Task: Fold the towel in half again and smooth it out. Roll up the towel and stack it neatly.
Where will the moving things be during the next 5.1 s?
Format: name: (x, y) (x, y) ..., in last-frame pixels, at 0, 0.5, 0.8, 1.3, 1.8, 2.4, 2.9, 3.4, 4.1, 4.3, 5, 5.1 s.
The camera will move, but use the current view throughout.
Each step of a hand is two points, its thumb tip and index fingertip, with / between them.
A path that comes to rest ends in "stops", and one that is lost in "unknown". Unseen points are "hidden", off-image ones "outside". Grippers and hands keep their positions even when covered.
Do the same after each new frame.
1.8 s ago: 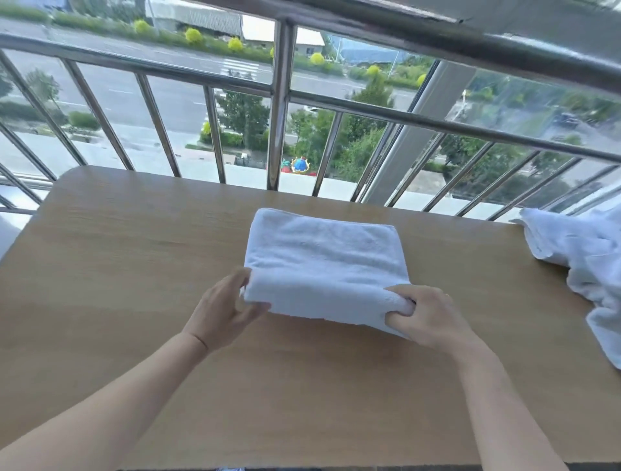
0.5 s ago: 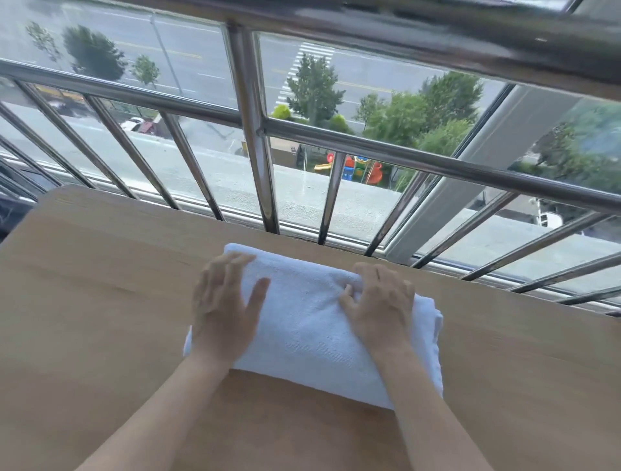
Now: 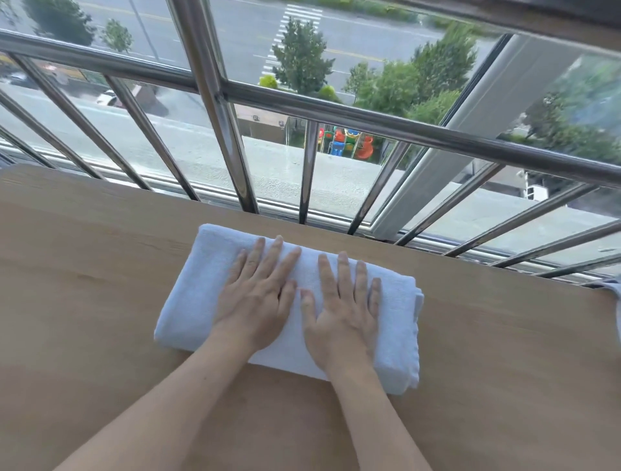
white towel: (293, 309) (295, 308) (293, 310) (208, 304) (61, 238) (63, 214) (62, 211) (58, 206) stops
left hand: (290, 277)/(294, 242) (258, 271)/(243, 230) (233, 269)/(209, 231) (139, 262)/(114, 222) outside outside (26, 193)/(42, 159) (32, 244)/(52, 209) outside/(287, 460) outside outside outside
right hand: (309, 290)/(326, 254) (362, 290)/(387, 264) (360, 288)/(382, 266) (265, 288)/(301, 265) (107, 215)/(150, 199) (99, 181)/(144, 175) (59, 195)/(78, 165) (59, 248)/(87, 214) outside outside outside outside

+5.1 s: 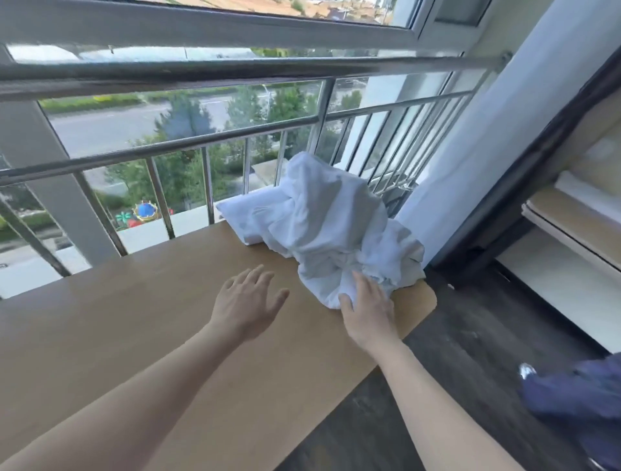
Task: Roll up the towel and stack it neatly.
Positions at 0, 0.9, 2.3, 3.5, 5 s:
white towel: (338, 218) (346, 221) (167, 367) (69, 415) outside
left hand: (284, 287)/(272, 269) (352, 218)/(334, 211) (63, 345)/(25, 358) outside outside
right hand: (344, 291)/(355, 271) (364, 220)/(379, 213) (155, 306)/(146, 299) outside/(10, 391) outside

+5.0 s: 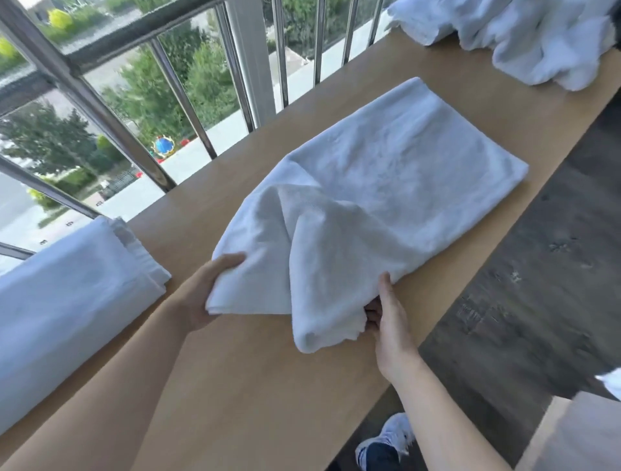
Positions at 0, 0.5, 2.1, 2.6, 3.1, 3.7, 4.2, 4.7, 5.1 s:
white towel: (359, 204) (320, 235) (362, 195) (385, 177) (368, 172) (365, 169) (357, 175) (349, 185) (345, 189)
left hand: (248, 256)/(260, 259) (165, 261)/(211, 260) (256, 217)/(253, 221) (243, 218)/(241, 234) (201, 227)/(193, 242) (269, 210)/(239, 191) (302, 222)/(270, 206) (292, 261)/(257, 248) (278, 289)/(239, 300)
right hand: (383, 271)/(357, 277) (323, 320)/(309, 318) (441, 183)/(433, 196) (475, 178)/(491, 174) (331, 200)/(317, 174) (332, 196)/(322, 165) stops

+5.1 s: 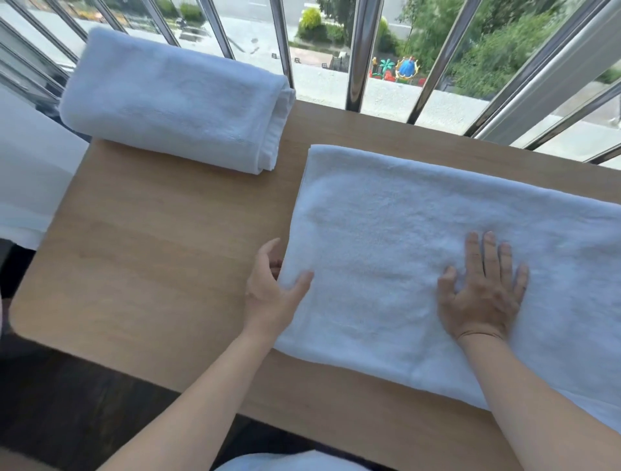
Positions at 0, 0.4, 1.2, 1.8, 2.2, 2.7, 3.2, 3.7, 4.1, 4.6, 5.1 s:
white towel: (466, 282) (460, 285) (478, 285) (487, 283) (495, 288) (492, 288) (496, 289) (536, 298) (541, 297) (542, 303) (552, 290)
left hand: (312, 272)/(284, 241) (311, 287)/(293, 280) (329, 221)/(321, 183) (375, 181)/(365, 146) (408, 259)/(415, 226) (430, 266)/(433, 230) (578, 286)/(572, 246) (572, 287)/(566, 247) (574, 287)/(574, 245) (574, 290)/(566, 248) (593, 297)/(570, 253)
right hand: (454, 268)/(478, 236) (456, 269)/(479, 235) (456, 271)/(479, 237) (453, 271)/(477, 237) (460, 271)/(474, 237) (494, 275)/(507, 241) (615, 293)/(618, 258) (619, 260)/outside outside (603, 298)/outside outside

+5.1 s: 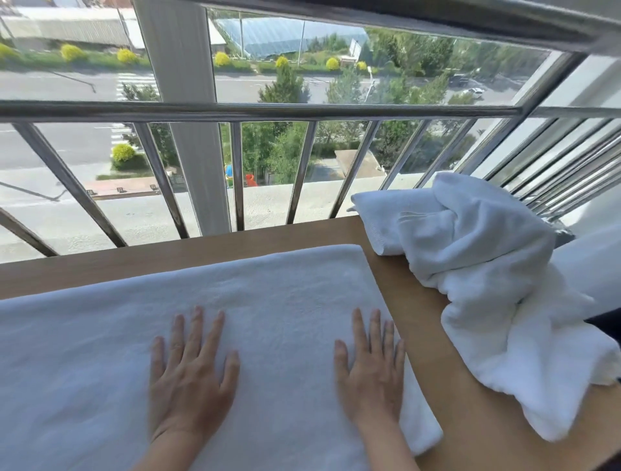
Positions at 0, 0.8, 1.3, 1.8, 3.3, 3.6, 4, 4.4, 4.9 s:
white towel: (184, 374) (191, 375) (169, 394) (167, 395) (254, 353) (236, 362) (145, 407) outside outside
left hand: (230, 357)/(216, 319) (232, 355)/(218, 312) (233, 354)/(217, 311) (229, 353)/(216, 313) (376, 251)/(348, 251) (349, 258)/(345, 255) (274, 272)/(265, 275) (70, 279)/(84, 281) outside
right hand: (342, 343)/(365, 309) (329, 377)/(345, 336) (276, 342)/(284, 303) (322, 266)/(331, 242) (412, 396)/(418, 415) (417, 392)/(418, 414) (347, 381)/(342, 383) outside outside

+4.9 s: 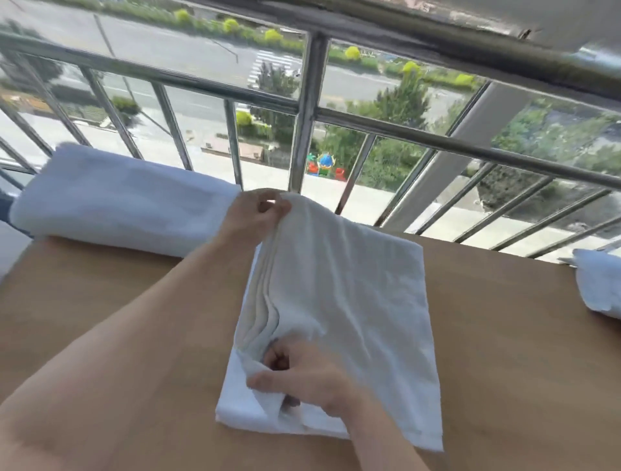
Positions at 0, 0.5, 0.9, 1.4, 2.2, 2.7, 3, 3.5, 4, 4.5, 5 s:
white towel: (340, 325) (331, 329) (330, 329) (327, 329) (330, 329) (326, 326) (326, 327) (328, 328) (327, 329) (328, 325) (329, 323)
left hand: (288, 203)/(291, 206) (269, 282)/(256, 279) (256, 290)/(247, 296) (261, 330)/(250, 343) (253, 363)/(232, 373) (235, 354)/(218, 369) (233, 351)/(222, 369) (267, 338)/(254, 311) (340, 323)/(355, 298) (350, 287)/(358, 260) (307, 253)/(299, 224)
right hand: (250, 383)/(274, 379) (283, 352)/(279, 354) (326, 363)/(329, 331) (339, 369)/(351, 331) (346, 371)/(369, 337) (350, 370)/(371, 337) (350, 370)/(372, 337) (353, 365)/(372, 333) (357, 357)/(376, 326) stops

